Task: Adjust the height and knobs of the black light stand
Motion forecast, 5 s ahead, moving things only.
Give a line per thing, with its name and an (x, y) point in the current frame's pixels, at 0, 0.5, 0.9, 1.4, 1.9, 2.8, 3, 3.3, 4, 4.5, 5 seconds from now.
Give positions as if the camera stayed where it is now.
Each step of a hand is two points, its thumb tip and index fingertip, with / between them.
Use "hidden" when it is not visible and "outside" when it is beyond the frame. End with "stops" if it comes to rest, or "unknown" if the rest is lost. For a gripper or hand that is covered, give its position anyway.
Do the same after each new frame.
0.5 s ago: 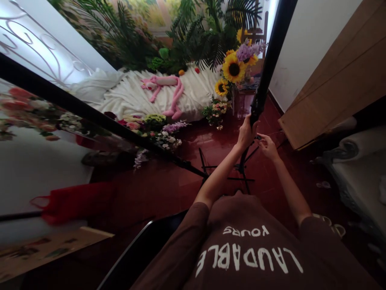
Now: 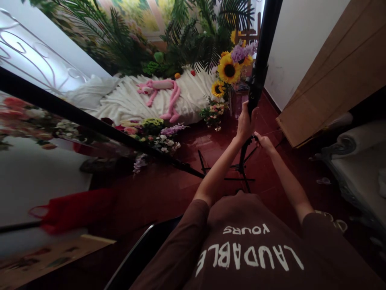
black light stand: (154, 153) (154, 153) (154, 153) (154, 153) (154, 153) (152, 153) (145, 151) (135, 145) (140, 142) (140, 141) (138, 145)
black light stand: (252, 103) (252, 108) (253, 120) stops
left hand: (255, 109)/(253, 101) (255, 124)/(251, 118) (226, 157)/(227, 158) (175, 165)/(172, 163) (178, 160)/(176, 157) (172, 158)/(171, 155) (163, 154)/(162, 151) (144, 146)/(148, 141) (150, 148)/(147, 141) (150, 153)/(143, 147) (194, 159)/(185, 153)
right hand: (254, 131)/(256, 141) (255, 136)/(256, 136) (255, 140)/(253, 141) (217, 159)/(211, 160) (185, 161)/(184, 166) (189, 167)/(187, 164) (191, 175)/(185, 171) (185, 177)/(180, 166) (180, 165)/(186, 169) (186, 164)/(189, 170) (230, 158)/(226, 164)

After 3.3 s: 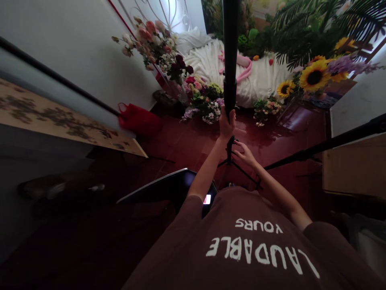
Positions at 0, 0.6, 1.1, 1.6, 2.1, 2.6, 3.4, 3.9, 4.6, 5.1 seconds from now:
black light stand: (323, 147) (323, 147) (323, 147) (323, 147) (323, 147) (335, 135) (337, 134) (341, 135) (322, 145) (319, 145)
left hand: (232, 111)/(233, 108) (231, 114)/(230, 107) (232, 119)/(228, 110) (252, 143)/(247, 134) (294, 146)/(293, 136) (312, 153)/(311, 147) (312, 153)/(311, 150) (311, 155)/(310, 148) stops
right hand: (234, 152)/(233, 141) (235, 140)/(235, 146) (237, 142)/(237, 148) (272, 161)/(264, 164) (303, 169)/(293, 169) (317, 155)/(310, 161) (327, 154)/(328, 154) (345, 126)/(352, 116) (310, 155)/(328, 142) (320, 157)/(322, 151)

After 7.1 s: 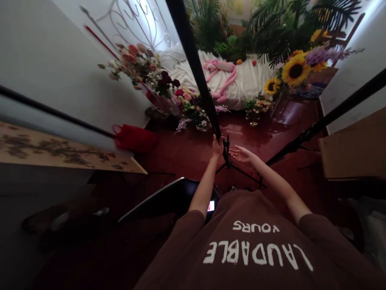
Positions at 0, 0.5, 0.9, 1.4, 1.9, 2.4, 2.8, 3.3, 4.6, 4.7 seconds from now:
black light stand: (211, 111) (211, 110) (212, 110) (212, 113) (215, 118) (216, 123) (216, 123) (216, 122) (212, 127) (212, 127)
right hand: (236, 147)/(231, 150) (226, 142)/(225, 144) (224, 143)/(224, 139) (202, 106)/(188, 89) (211, 130)/(204, 124) (224, 140)/(226, 138) (225, 143)/(228, 141) (224, 141)/(227, 139) (276, 157)/(276, 159) (291, 152)/(286, 158)

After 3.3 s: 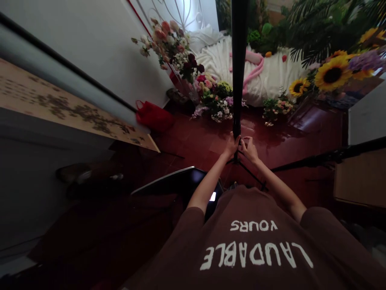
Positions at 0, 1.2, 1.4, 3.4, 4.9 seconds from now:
black light stand: (332, 157) (332, 157) (332, 157) (357, 147) (345, 144)
left hand: (239, 136)/(237, 134) (263, 162)/(262, 156) (287, 162)/(288, 154) (323, 161)/(321, 153) (321, 160)/(318, 156)
right hand: (241, 140)/(244, 139) (290, 168)/(290, 169) (309, 166)/(302, 171) (363, 135)/(365, 129) (325, 164)/(323, 158)

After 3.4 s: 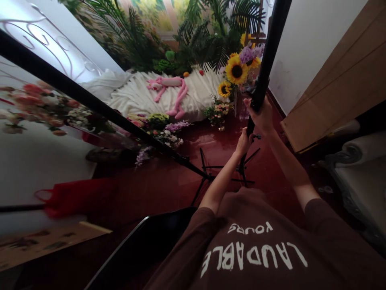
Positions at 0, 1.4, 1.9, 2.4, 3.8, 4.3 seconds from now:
black light stand: (160, 147) (160, 147) (160, 147) (160, 147) (161, 142) (153, 136)
black light stand: (255, 111) (252, 113) (253, 117) (252, 123) stops
left hand: (253, 133)/(250, 128) (252, 133)/(249, 132) (248, 140)/(247, 136) unknown
right hand: (246, 102)/(250, 97) (257, 134)/(253, 131) (256, 139)/(257, 136) (217, 168)/(216, 165) (182, 162)/(188, 159) (187, 166)/(181, 157)

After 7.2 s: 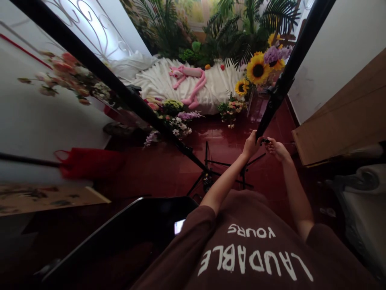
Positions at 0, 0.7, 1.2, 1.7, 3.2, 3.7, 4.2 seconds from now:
black light stand: (267, 116) (266, 119) (268, 119) (266, 118) (262, 128) stops
left hand: (262, 136)/(260, 134) (262, 136)/(260, 134) (262, 137)/(261, 133) (262, 137)/(259, 130) (262, 138)/(259, 133) (223, 164)/(221, 162) (175, 141)/(178, 139)
right hand: (266, 136)/(266, 144) (265, 142)/(266, 144) (256, 112)/(283, 75) (254, 120)/(257, 104) (266, 137)/(263, 136) (252, 158)/(252, 157) (216, 158)/(213, 158)

